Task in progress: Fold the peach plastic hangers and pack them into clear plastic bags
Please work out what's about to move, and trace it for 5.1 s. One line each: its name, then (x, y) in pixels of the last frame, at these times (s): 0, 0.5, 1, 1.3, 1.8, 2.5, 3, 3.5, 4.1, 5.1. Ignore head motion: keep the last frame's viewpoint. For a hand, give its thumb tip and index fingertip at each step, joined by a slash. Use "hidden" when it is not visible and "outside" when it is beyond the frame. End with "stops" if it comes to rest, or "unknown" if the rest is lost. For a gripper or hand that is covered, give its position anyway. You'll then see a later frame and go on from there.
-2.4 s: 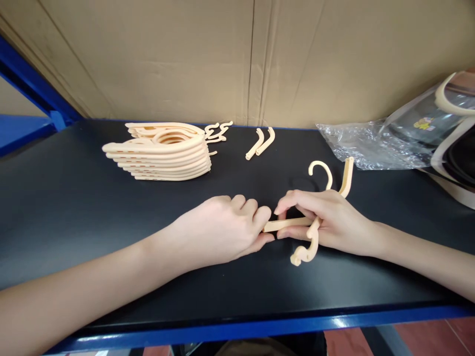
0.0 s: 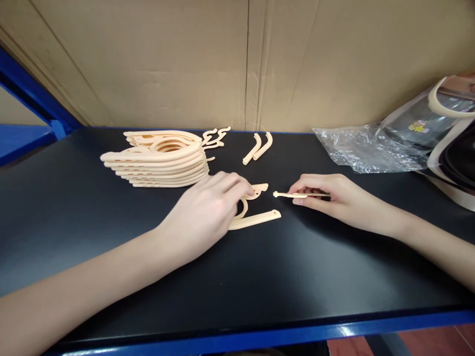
peach folding hanger: (239, 209) (237, 201) (238, 199) (237, 198) (239, 199) (243, 205) (248, 211) (242, 206) stops
peach notched hanger end piece: (298, 195) (294, 199) (292, 208) (293, 207) (295, 208) (297, 220) (297, 237) (296, 221) (297, 218) (299, 215)
left hand: (239, 196)/(251, 198) (262, 219)/(256, 224) (269, 222)/(262, 215) (269, 222)/(278, 199) (270, 222)/(279, 204) (271, 227)/(280, 219) (277, 239)/(277, 233) (269, 230)/(278, 220) (270, 229)/(281, 220) (269, 226)/(279, 215)
right hand: (293, 203)/(291, 203) (292, 207)/(284, 210) (293, 216)/(282, 218) (292, 213)/(283, 217) (293, 215)/(290, 225) (295, 230)/(293, 227) (287, 243)/(293, 233) (288, 230)/(285, 224) (289, 225)/(289, 226) (284, 225)/(305, 233)

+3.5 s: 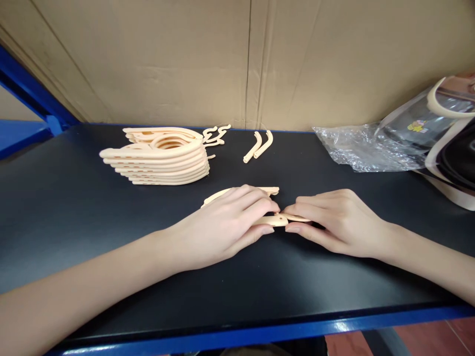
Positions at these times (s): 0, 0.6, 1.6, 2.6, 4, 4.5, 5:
peach folding hanger: (243, 204) (244, 202) (241, 201) (241, 197) (244, 202) (249, 205) (259, 184)
peach notched hanger end piece: (297, 219) (298, 216) (300, 213) (301, 209) (299, 217) (298, 227) (302, 274)
left hand: (271, 228)/(279, 218) (271, 226)/(282, 217) (270, 223)/(280, 213) (268, 221)/(281, 203) (272, 222)/(286, 216) (273, 232)/(291, 220) (266, 211)/(277, 213)
right hand: (289, 227)/(285, 221) (290, 223)/(290, 223) (285, 222)/(306, 231) (280, 214)/(309, 223) (288, 220)/(297, 228) (287, 237)/(304, 228) (292, 283)/(308, 262)

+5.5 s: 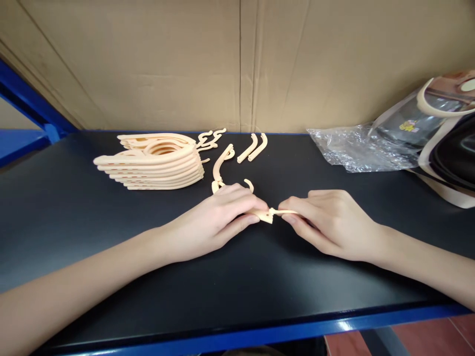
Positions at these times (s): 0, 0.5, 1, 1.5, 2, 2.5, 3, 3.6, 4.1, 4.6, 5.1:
peach folding hanger: (229, 183) (225, 184) (226, 185) (229, 187) (227, 186) (226, 185) (228, 188) (226, 200) (240, 219) (234, 234) (249, 221)
peach notched hanger end piece: (286, 212) (286, 216) (285, 212) (284, 213) (285, 211) (285, 214) (284, 224) (286, 243) (276, 217) (277, 222) (279, 200)
left hand: (258, 218)/(266, 221) (256, 215)/(270, 202) (259, 216)/(274, 206) (265, 218)/(272, 217) (263, 217)/(278, 207) (260, 215)/(274, 214) (262, 220)/(273, 223) (265, 234)/(275, 212) (254, 219)/(257, 192) (233, 200)/(244, 190) (224, 198)/(248, 189)
right hand: (287, 215)/(282, 217) (286, 223)/(277, 225) (285, 218)/(276, 225) (281, 220)/(293, 239) (285, 217)/(290, 235) (285, 220)/(280, 231) (282, 232)/(286, 231) (282, 250)/(284, 237) (288, 235)/(277, 236) (286, 254)/(287, 243) (295, 213)/(273, 212)

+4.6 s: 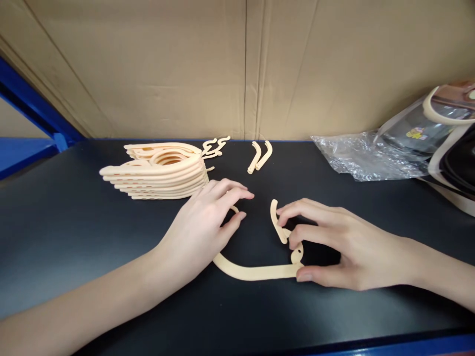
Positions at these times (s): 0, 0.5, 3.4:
peach folding hanger: (241, 247) (257, 233) (153, 159)
peach notched hanger end piece: (286, 235) (288, 211) hidden
left hand: (240, 211)/(251, 200) (231, 208)/(256, 200) (145, 177)/(160, 141)
right hand: (297, 271)/(298, 258) (305, 225)/(282, 225) outside

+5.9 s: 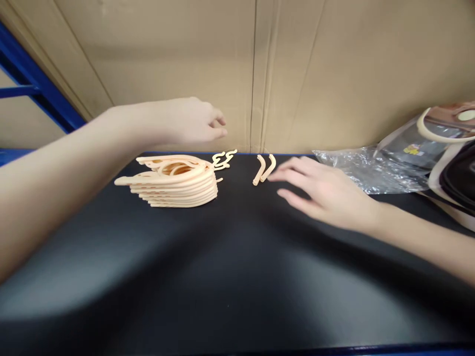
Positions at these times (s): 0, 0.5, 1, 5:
peach curved hanger arm: (260, 170) (266, 179) (305, 204) (300, 203)
peach curved hanger arm: (270, 168) (272, 178) (311, 204) (306, 200)
peach notched hanger end piece: (217, 159) (233, 165) (254, 173) (248, 193)
peach notched hanger end piece: (227, 159) (233, 152) (268, 168) (265, 183)
peach hanger hook: (219, 181) (219, 181) hidden (265, 236)
left hand: (219, 133)/(218, 126) (227, 174)/(221, 166) (272, 206)/(279, 205) (266, 218)/(274, 206)
right hand: (283, 196)/(269, 186) (266, 194)/(258, 185) (308, 213)/(290, 203) unknown

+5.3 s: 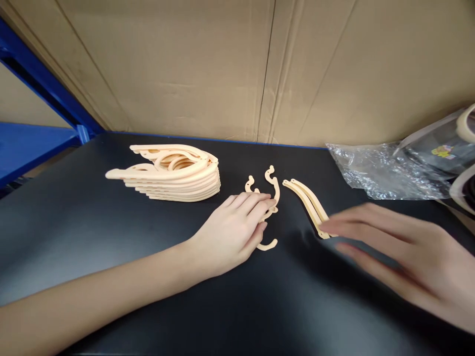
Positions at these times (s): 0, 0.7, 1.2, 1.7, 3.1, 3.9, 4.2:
peach curved hanger arm: (307, 207) (307, 207) (307, 207) (314, 218) (246, 222) (250, 225) (250, 226)
peach hanger hook: (267, 240) (258, 236) (345, 151) (341, 163) (301, 201) (291, 212) (294, 211)
left hand: (262, 223)/(275, 208) (254, 219)/(247, 227) (273, 219)/(273, 218) (302, 205)/(291, 197) (271, 233)/(275, 244) (270, 241)/(279, 246) (271, 242)/(278, 245)

